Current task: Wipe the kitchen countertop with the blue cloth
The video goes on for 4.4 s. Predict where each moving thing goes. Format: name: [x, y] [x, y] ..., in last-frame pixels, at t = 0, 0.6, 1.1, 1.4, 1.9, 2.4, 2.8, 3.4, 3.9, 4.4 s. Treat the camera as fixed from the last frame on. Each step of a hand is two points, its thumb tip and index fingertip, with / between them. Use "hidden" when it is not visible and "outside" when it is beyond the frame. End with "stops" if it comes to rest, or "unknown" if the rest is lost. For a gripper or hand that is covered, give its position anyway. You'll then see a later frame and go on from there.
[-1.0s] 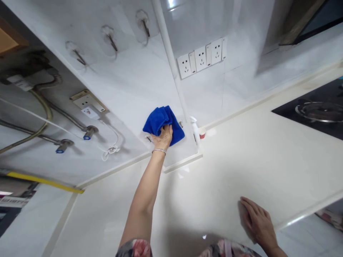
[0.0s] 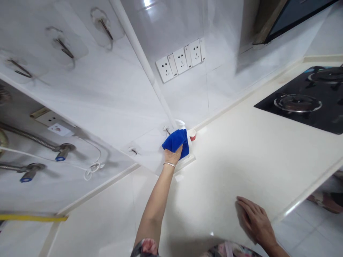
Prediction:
blue cloth: [177, 142] [172, 147] [152, 160] [150, 161] [154, 168] [172, 159] [169, 143] [184, 150] [187, 162] [169, 174]
left hand: [181, 145]/[181, 140] [176, 148]/[175, 142] [158, 159]/[155, 155] [155, 161]/[151, 158] [157, 163]/[151, 163] [176, 161]/[174, 156] [177, 143]/[175, 144] [187, 155]/[191, 149] [190, 169]/[192, 162] [170, 180]/[173, 173]

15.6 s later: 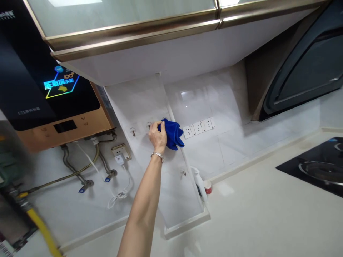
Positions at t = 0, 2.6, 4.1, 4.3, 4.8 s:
blue cloth: [171, 133] outside outside [171, 255] outside

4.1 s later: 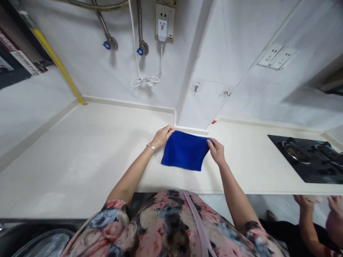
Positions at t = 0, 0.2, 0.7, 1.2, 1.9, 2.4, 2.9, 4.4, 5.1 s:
blue cloth: [185, 150] [192, 132] [182, 163] [197, 166] [178, 151] [211, 176] [222, 155] [155, 177] [165, 148]
left hand: [173, 131]/[173, 131] [172, 119]/[172, 120] [156, 156]/[156, 152] [147, 144]/[141, 138] [147, 143]/[141, 137] unknown
right hand: [207, 140]/[205, 140] [214, 132]/[211, 130] [192, 163]/[190, 157] [190, 162]/[194, 153] [165, 150]/[169, 139] [204, 174]/[205, 164] [214, 143]/[221, 143] [145, 190]/[140, 176] [157, 146]/[162, 138]

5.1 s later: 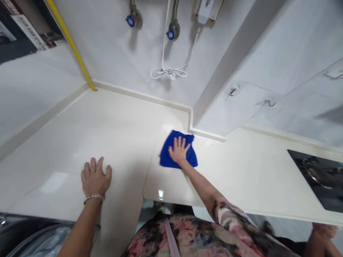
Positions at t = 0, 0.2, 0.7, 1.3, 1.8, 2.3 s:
blue cloth: [178, 150] [159, 165] [200, 165] [174, 122] [134, 149] [174, 145]
right hand: [170, 147]/[176, 138] [148, 167]/[149, 153] [192, 162]/[194, 152] [167, 118]/[173, 113] [121, 156]/[117, 143] [167, 146]/[164, 137]

